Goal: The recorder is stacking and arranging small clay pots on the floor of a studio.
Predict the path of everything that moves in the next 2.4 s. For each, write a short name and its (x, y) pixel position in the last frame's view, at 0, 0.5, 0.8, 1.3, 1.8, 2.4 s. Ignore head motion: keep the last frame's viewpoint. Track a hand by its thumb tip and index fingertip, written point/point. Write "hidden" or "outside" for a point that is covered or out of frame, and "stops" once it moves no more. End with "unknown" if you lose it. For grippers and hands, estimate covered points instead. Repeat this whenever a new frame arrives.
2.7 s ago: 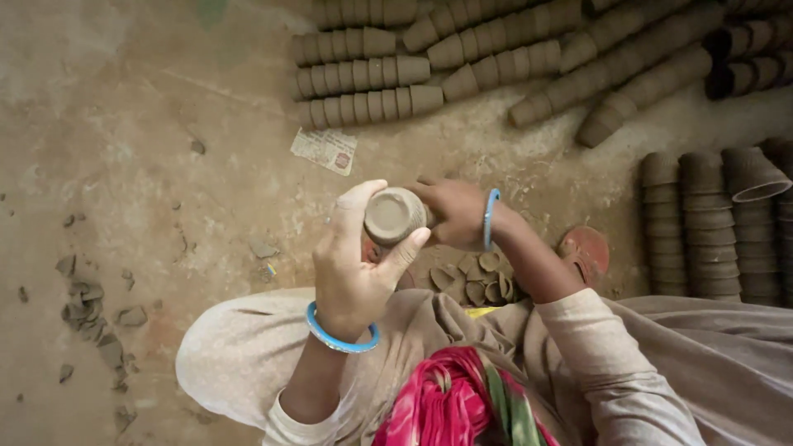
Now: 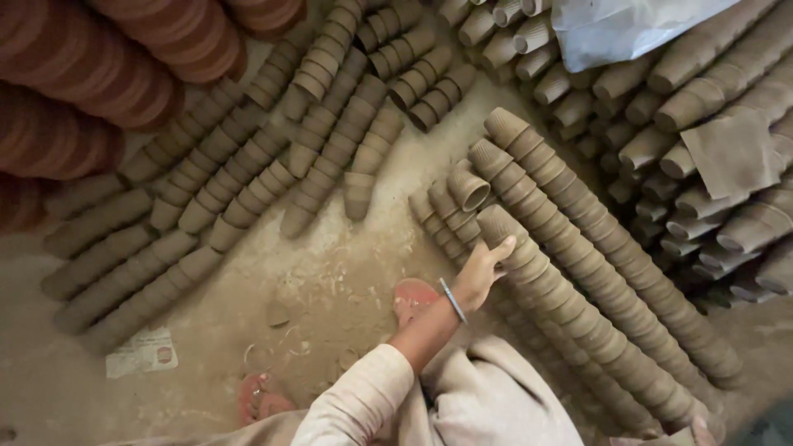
long stack of nested clay cups: (592, 325) (592, 302) (583, 280) (559, 264) (552, 259) (531, 253)
piece of sandpaper: hidden hidden hidden (607, 391) (590, 385) (585, 358)
left hand: (510, 238)/(510, 226) (516, 217)/(511, 226) (510, 224)/(505, 243) (481, 168)/(472, 151) (474, 165)/(468, 149) (478, 177)/(469, 154)

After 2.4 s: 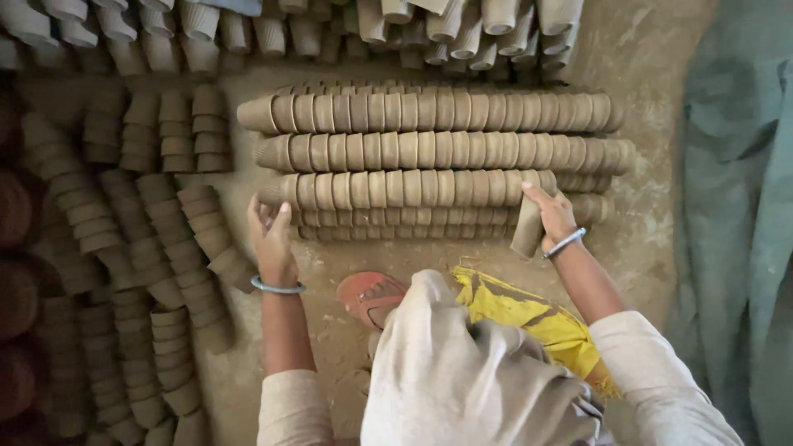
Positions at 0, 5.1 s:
long stack of nested clay cups: (409, 190) outside
left hand: (283, 208)/(260, 192) outside

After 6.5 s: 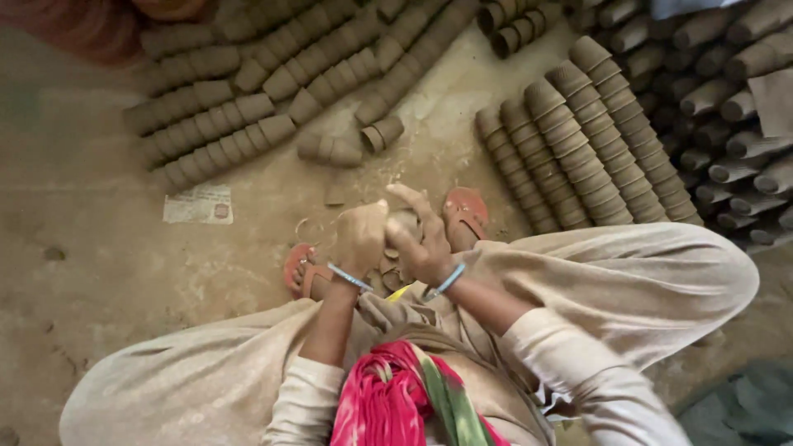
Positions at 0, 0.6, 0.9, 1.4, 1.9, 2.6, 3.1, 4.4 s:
piece of sandpaper: (406, 223) (416, 228) (392, 230) (426, 214) (456, 235) (439, 227) (433, 173) (396, 210)
small clay cup: (394, 229) (401, 234) (392, 222) (402, 238) (370, 188) (363, 188) stops
small clay cup: (311, 146) (311, 146) (311, 146) (311, 146) (311, 146) (301, 115) (340, 164) (355, 210)
left hand: (385, 206)/(388, 218) (403, 220)/(404, 212) (405, 208)/(402, 206) (393, 205)/(406, 207) (386, 194)/(379, 176) (311, 123)/(308, 128) (384, 133)/(398, 136) (395, 183)/(400, 188)
right hand: (387, 232)/(389, 194) (396, 216)/(396, 190) (372, 235)/(380, 185) (420, 170)/(411, 171) (472, 186)/(466, 176) (451, 181)/(443, 171) (419, 156)/(439, 109) (387, 205)/(397, 161)

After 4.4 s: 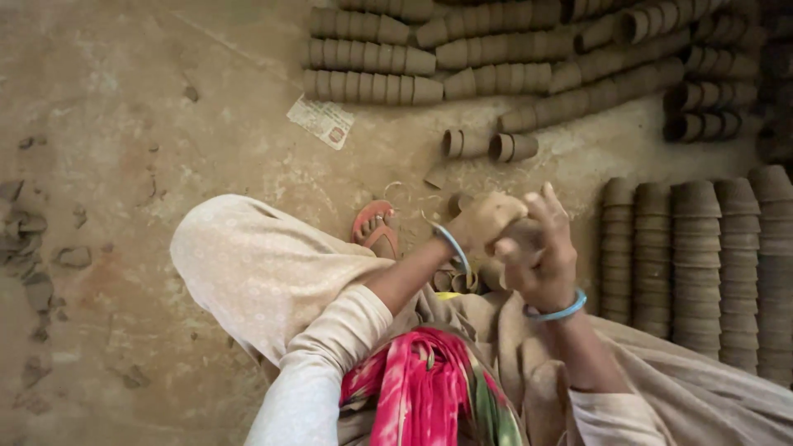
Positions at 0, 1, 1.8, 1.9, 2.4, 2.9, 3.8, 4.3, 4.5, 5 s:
piece of sandpaper: (523, 242) (538, 242) (577, 232) (576, 231) (568, 233) (566, 234) (541, 244) (536, 243) (534, 243) (527, 242)
small clay cup: (514, 232) (549, 247) (495, 190) (491, 191) (485, 201) (485, 201) (485, 201) (485, 201) hidden hidden
small clay cup: (456, 144) (456, 144) (456, 144) (456, 144) (467, 138) (432, 140) (542, 181) (492, 177) (498, 197) (508, 230)
small clay cup: (476, 144) (476, 144) (476, 144) (476, 144) (484, 141) (425, 149) (531, 199) (530, 228) (524, 233) hidden
left hand: (518, 214)/(519, 220) (526, 221)/(523, 231) (491, 202)/(492, 181) (489, 207)/(491, 187) (458, 144)/(442, 133) (435, 151)/(427, 149) (507, 175)/(506, 177) (468, 149)/(481, 154) (478, 164)/(490, 180) (517, 196)/(530, 204)
right hand: (517, 234)/(541, 194) (542, 201)/(535, 182) (597, 192)/(593, 185) (595, 191)/(592, 184) (581, 197)/(583, 186) (574, 200)/(579, 189) (526, 220)/(532, 201) (531, 230)/(536, 217) (528, 229)/(532, 225) (503, 258)/(544, 182)

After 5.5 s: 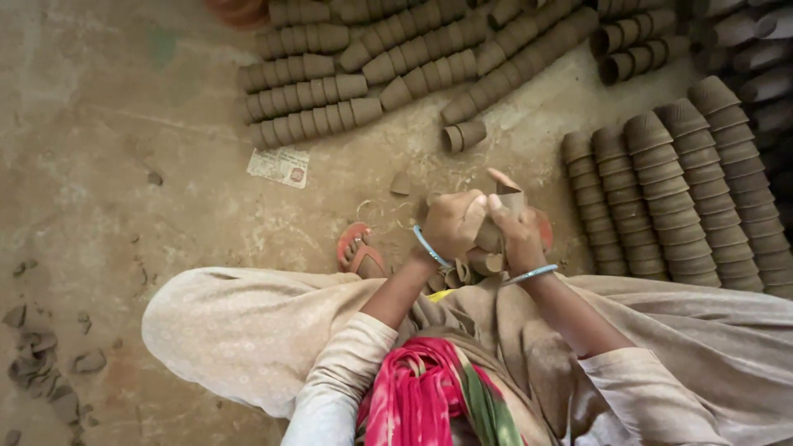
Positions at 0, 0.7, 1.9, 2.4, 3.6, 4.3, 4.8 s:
piece of sandpaper: (507, 211) (506, 211) (541, 185) (563, 184) (513, 216) (515, 209) (529, 219)
small clay cup: (484, 229) (489, 228) (452, 185) (440, 199) (451, 195) stops
small clay cup: hidden hidden (504, 200) (504, 200) (494, 215) (514, 231) (492, 217)
left hand: (483, 201)/(482, 211) (479, 197)/(475, 208) (445, 174)/(444, 175) (450, 203)/(443, 187) (494, 206)/(488, 195) (509, 214)/(517, 207) (466, 195)/(481, 199)
right hand: (498, 202)/(501, 170) (490, 204)/(490, 168) (551, 147)/(527, 153) (579, 149)/(556, 133) (486, 240)/(491, 187) (495, 208)/(504, 167) (517, 203)/(537, 145)

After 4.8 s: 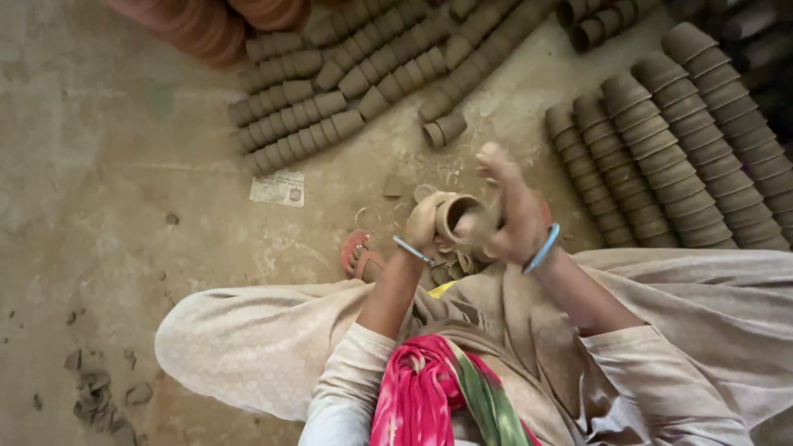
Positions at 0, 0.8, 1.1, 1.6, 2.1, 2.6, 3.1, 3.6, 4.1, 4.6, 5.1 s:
piece of sandpaper: (486, 221) (472, 220) (484, 223) (490, 228) (476, 234) (520, 233) (510, 217) (488, 215) (488, 197) (533, 200) (514, 208)
small clay cup: (457, 218) (462, 228) (467, 221) (466, 235) (467, 236) (458, 210) (411, 191) (411, 185) hidden hidden hidden
nested pair of clay cups: (444, 130) (444, 130) (444, 130) (444, 130) (444, 130) (444, 130) (444, 130) (448, 137) (426, 152) (445, 161) (470, 172)
left hand: (440, 197)/(455, 201) (465, 218)/(468, 222) (464, 197)/(462, 206) (471, 213)/(465, 218) (483, 239)/(483, 233) (493, 216)/(483, 201) (442, 204)/(432, 190) (441, 149)/(429, 151) (407, 162)/(402, 161) (452, 174)/(440, 172) (414, 152)/(421, 145)
right hand: (473, 204)/(496, 149) (441, 260)/(445, 209) (474, 197)/(474, 183) (471, 214)/(476, 190) (455, 245)/(465, 206) (516, 188)/(502, 185) (505, 187)/(515, 168) (477, 199)/(494, 170) (470, 194)/(500, 159) (515, 196)/(543, 163) (505, 202)/(539, 176)

